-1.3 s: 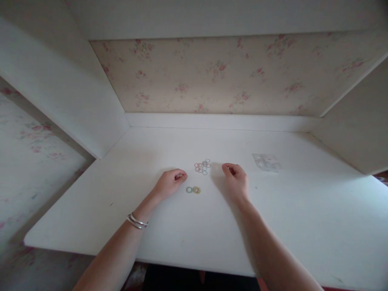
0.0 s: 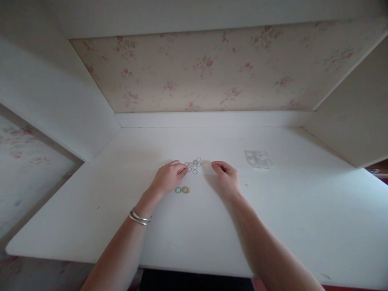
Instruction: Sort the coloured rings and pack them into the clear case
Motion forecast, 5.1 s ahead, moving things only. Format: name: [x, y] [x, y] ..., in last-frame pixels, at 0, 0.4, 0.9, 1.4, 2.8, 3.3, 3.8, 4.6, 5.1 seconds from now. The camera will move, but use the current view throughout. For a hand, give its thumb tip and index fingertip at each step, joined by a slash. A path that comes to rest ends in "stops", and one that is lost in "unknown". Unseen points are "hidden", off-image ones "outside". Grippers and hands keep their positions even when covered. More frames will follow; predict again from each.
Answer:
pink ring: [186, 169] [194, 185] [197, 194] [194, 192] stops
left hand: [187, 170]/[188, 171] [193, 188]/[193, 191] [192, 195]/[191, 198] [188, 194]/[195, 195] [173, 173]/[174, 175] [173, 173]/[174, 176] [174, 172]/[174, 175] [174, 172]/[174, 175] [181, 174]/[186, 170]
right hand: [213, 164]/[211, 165] [212, 165]/[209, 166] [210, 166]/[207, 167] [208, 168]/[205, 170] [186, 167]/[185, 170] [194, 194]/[190, 196] [195, 195]/[191, 196] [198, 193]/[195, 196] [200, 189]/[198, 192]

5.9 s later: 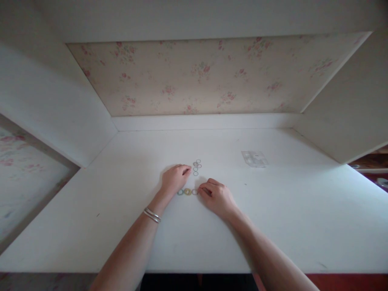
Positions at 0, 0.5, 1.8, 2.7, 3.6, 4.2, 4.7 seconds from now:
pink ring: [190, 167] [188, 169] [197, 192] [194, 192] hidden hidden hidden
pale pink ring: hidden [194, 151] [194, 151] [194, 151] [193, 189] stops
left hand: [190, 170]/[190, 170] [187, 169]/[189, 170] [196, 192]/[198, 197] [179, 175]/[179, 177] stops
right hand: [202, 189]/[199, 192] [205, 186]/[200, 189] [205, 184]/[202, 188] [196, 153]/[195, 152] [198, 188]/[194, 189] [198, 196]/[193, 196] [201, 179]/[197, 176]

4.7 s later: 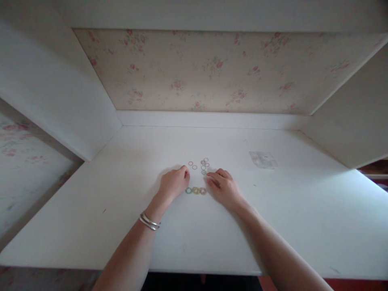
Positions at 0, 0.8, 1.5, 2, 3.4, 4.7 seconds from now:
green ring: [204, 172] [208, 178] [208, 191] stops
green ring: [203, 167] [203, 167] [203, 167] [200, 170] [211, 192] [210, 193]
left hand: [188, 173]/[187, 175] [189, 173]/[187, 175] [190, 174]/[189, 175] [201, 172]/[201, 173] [211, 193]/[210, 196] [184, 171]/[184, 172]
right hand: [210, 178]/[206, 175] [212, 180]/[209, 181] [212, 193]/[209, 196] [221, 173]/[218, 175] [221, 174]/[218, 176] [211, 198]/[208, 188]

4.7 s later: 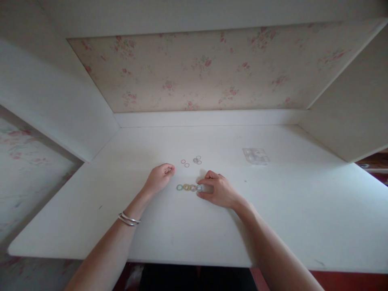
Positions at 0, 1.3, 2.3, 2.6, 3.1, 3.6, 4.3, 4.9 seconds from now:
teal ring: [199, 158] [199, 158] [203, 162] [201, 188] [198, 189] [199, 190] [199, 190] hidden
left hand: [175, 168]/[175, 170] [176, 169]/[176, 171] [176, 170]/[178, 172] [176, 170]/[178, 171] [176, 170]/[177, 170] [175, 170]/[177, 171] [196, 161]/[196, 162] [193, 158]/[194, 159]
right hand: [200, 194]/[197, 185] [201, 180]/[200, 178] [204, 162]/[203, 165] [204, 186]/[201, 188] [202, 191]/[198, 192] [207, 184]/[204, 186] [218, 172]/[215, 173] [218, 172]/[215, 173]

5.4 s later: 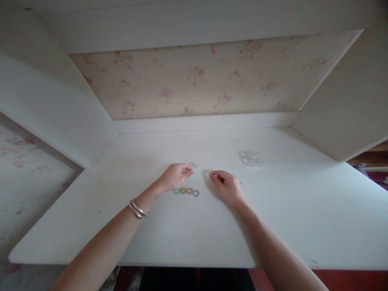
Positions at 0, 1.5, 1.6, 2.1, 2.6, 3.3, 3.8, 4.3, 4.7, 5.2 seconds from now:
teal ring: [193, 172] [197, 194] [197, 194] [197, 194] [197, 194] [197, 194] hidden hidden hidden hidden
orange ring: [192, 164] [192, 164] [192, 164] [192, 164] [192, 164] [192, 164] [189, 163] [191, 162] [194, 166] [201, 183]
left hand: [194, 172]/[194, 175] [165, 169]/[165, 170] [166, 170]/[167, 171] [165, 171]/[168, 173] stops
right hand: [212, 175]/[210, 176] [211, 177]/[210, 178] [210, 178]/[210, 179] [206, 175]/[206, 176] [206, 178]/[207, 179] [205, 179]/[204, 180] [191, 166]/[190, 164] [194, 163]/[192, 163] [198, 170]/[197, 170] [203, 184]/[201, 184]

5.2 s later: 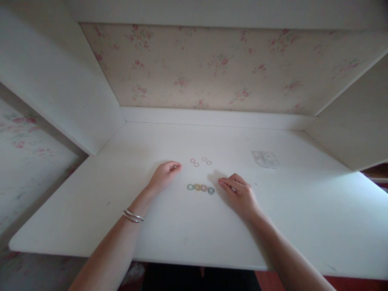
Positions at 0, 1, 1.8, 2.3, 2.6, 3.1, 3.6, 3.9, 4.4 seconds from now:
orange ring: [218, 181] [204, 188] stops
right hand: [222, 183]/[217, 182] [208, 189]/[203, 188] [205, 194]/[203, 183] [207, 188]/[203, 187] [208, 188]/[205, 188] [205, 183]/[203, 185] [205, 185]/[203, 186] [209, 179]/[207, 181] [210, 164]/[208, 166]

